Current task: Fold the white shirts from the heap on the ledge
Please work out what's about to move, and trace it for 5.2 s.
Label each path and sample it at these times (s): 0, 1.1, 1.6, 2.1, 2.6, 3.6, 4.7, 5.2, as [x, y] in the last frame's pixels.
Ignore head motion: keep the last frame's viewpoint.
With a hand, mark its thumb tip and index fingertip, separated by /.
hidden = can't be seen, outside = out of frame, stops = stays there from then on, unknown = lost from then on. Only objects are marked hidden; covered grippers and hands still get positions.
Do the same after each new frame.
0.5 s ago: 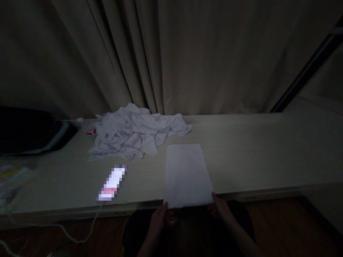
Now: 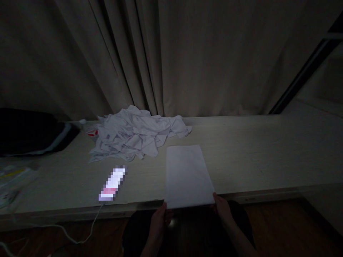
left hand: [167, 202]/[168, 207] [163, 202]/[163, 204] [185, 155]/[185, 154] [203, 152]/[202, 154] [199, 151]/[198, 152] [202, 151]/[202, 152] [192, 154]/[192, 147] [178, 154]/[177, 149]
right hand: [213, 192]/[212, 203] [219, 186]/[219, 194] [203, 165]/[204, 167] [203, 163]/[202, 163] [205, 164]/[202, 164] [212, 179]/[206, 174] [207, 180]/[204, 173] [187, 148]/[186, 146]

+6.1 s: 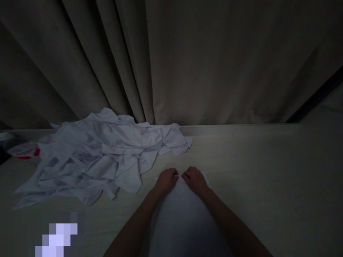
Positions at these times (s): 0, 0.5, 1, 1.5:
folded white shirt: [183, 221] [184, 227] [187, 233] [187, 233]
left hand: [178, 177]/[178, 175] [178, 175]/[176, 175] [179, 190]/[173, 176] [178, 190]/[172, 176]
right hand: [183, 175]/[184, 177] [186, 173]/[187, 173] [191, 182]/[191, 176] [189, 186]/[191, 173]

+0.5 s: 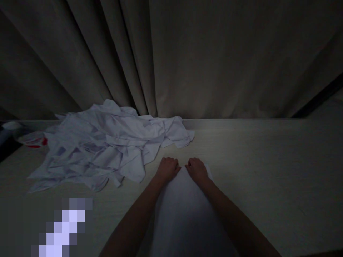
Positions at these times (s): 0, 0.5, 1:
left hand: [180, 167]/[177, 167] [180, 180]/[175, 168] [179, 181]/[174, 167]
right hand: [187, 165]/[188, 165] [192, 174]/[192, 168] [190, 177]/[192, 165]

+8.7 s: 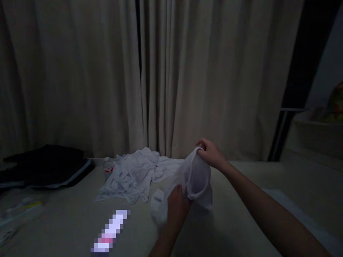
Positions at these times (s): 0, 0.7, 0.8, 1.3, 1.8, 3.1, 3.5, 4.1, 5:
white collared shirt: [185, 189] [195, 247] [191, 251] [174, 245] [178, 236] hidden [188, 195] [187, 207] [190, 207]
left hand: [188, 197]/[182, 187] [195, 188]/[194, 188] [195, 184]/[192, 184] [164, 175]/[168, 168] [138, 177]/[139, 175] unknown
right hand: [200, 151]/[197, 148] [215, 253]/[208, 242] [208, 255]/[205, 246] [195, 243]/[186, 230] [231, 212]/[229, 213] unknown

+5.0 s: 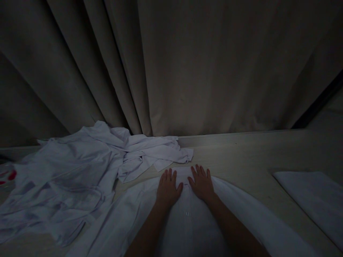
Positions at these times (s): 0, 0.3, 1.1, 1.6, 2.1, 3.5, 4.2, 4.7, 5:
left hand: [181, 184]/[175, 172] [181, 181]/[176, 169] [191, 191]/[188, 176] [217, 205]/[208, 184] [204, 203]/[199, 184] [149, 215]/[140, 194] outside/[139, 234] outside outside
right hand: [189, 178]/[192, 167] [191, 178]/[196, 166] [214, 190]/[218, 176] [230, 197]/[232, 184] [234, 199]/[233, 183] [160, 207]/[164, 187] [160, 207]/[165, 188] [140, 201]/[142, 187] [138, 200]/[143, 184]

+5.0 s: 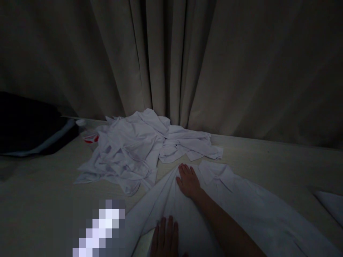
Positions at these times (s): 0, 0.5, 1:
left hand: [181, 251]/[176, 224] [176, 229]/[172, 211] unknown
right hand: [177, 177]/[179, 166] [178, 178]/[181, 165] [188, 174]/[190, 162]

